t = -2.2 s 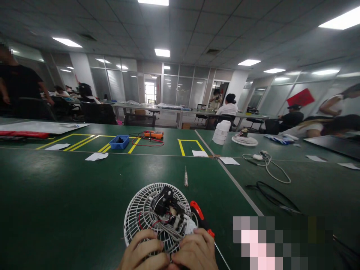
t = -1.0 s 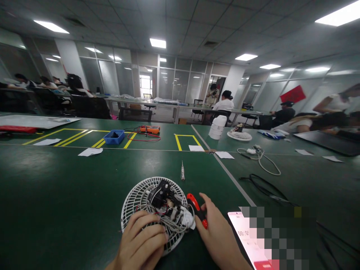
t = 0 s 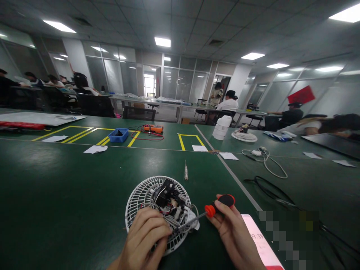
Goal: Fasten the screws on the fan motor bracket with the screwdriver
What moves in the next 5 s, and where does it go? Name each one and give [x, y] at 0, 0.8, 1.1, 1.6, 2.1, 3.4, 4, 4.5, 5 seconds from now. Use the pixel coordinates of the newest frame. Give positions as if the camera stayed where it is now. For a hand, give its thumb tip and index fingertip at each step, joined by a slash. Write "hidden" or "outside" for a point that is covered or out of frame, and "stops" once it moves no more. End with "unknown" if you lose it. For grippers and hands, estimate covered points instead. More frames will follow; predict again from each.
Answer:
red and black screwdriver: [210, 211] [213, 211] [213, 211] [211, 211] [212, 211] [213, 211] [215, 212] [216, 213] [217, 215]
left hand: [163, 230]/[172, 233] [162, 225]/[168, 226] [162, 224]/[169, 222] [161, 222]/[167, 218] [160, 223]/[165, 217] [159, 221]/[164, 215] [161, 223]/[166, 216] [163, 224]/[168, 220] [162, 223]/[165, 215]
right hand: [215, 200]/[218, 197] [217, 199]/[223, 197] [218, 200]/[225, 199] [217, 199]/[224, 198] [219, 201]/[226, 197] [218, 203]/[227, 199] [221, 203]/[230, 197] [220, 201]/[229, 197] [223, 205]/[231, 198]

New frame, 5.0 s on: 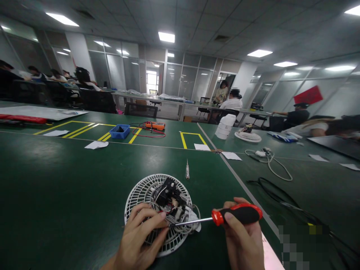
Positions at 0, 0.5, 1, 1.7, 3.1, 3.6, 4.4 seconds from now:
red and black screwdriver: [220, 218] [215, 214] [208, 211] [221, 211] [223, 211] [220, 212] [219, 208]
white fan grille with motor: [161, 208] [161, 208] [161, 208] [162, 209] [158, 214] stops
left hand: [162, 223]/[166, 216] [160, 224]/[163, 217] [158, 224]/[165, 215] [159, 216]/[155, 200] [157, 210]/[153, 192] [157, 212]/[152, 192] [167, 224]/[147, 194]
right hand: [227, 207]/[235, 200] [217, 204]/[225, 206] [221, 204]/[216, 195] [233, 203]/[235, 204] [234, 205]/[238, 206] [227, 199]/[230, 203] [233, 202]/[231, 201]

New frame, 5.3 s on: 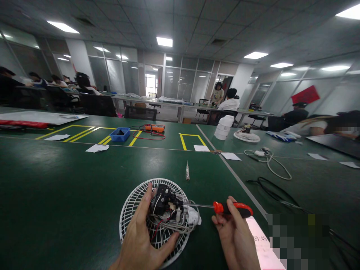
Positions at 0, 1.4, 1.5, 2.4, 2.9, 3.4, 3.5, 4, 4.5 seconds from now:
left hand: [170, 225]/[148, 194] [169, 225]/[154, 195] [168, 225]/[163, 198] [169, 226]/[173, 205] [169, 226]/[174, 206] [169, 225]/[171, 206] [170, 226]/[172, 206] [169, 226]/[177, 207] [169, 225]/[178, 207]
right hand: [227, 198]/[229, 197] [221, 198]/[221, 198] [225, 201]/[224, 199] [221, 199]/[227, 212] [223, 196]/[227, 211] [224, 197]/[225, 207] [225, 198]/[226, 206] [225, 201]/[227, 196] [226, 200]/[229, 196]

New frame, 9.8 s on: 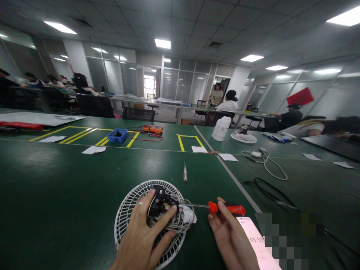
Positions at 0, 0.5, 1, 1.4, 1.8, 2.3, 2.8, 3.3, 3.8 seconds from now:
left hand: [165, 226]/[174, 207] [165, 228]/[173, 208] [164, 226]/[164, 200] [164, 226]/[169, 205] [164, 226]/[171, 206] stops

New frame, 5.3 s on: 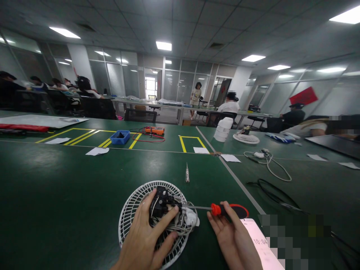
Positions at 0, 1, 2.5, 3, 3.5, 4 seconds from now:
right hand: [222, 200]/[225, 205] [223, 203]/[226, 202] [223, 213]/[228, 199] [226, 217]/[232, 200] [221, 209]/[229, 202] [220, 207]/[225, 209]

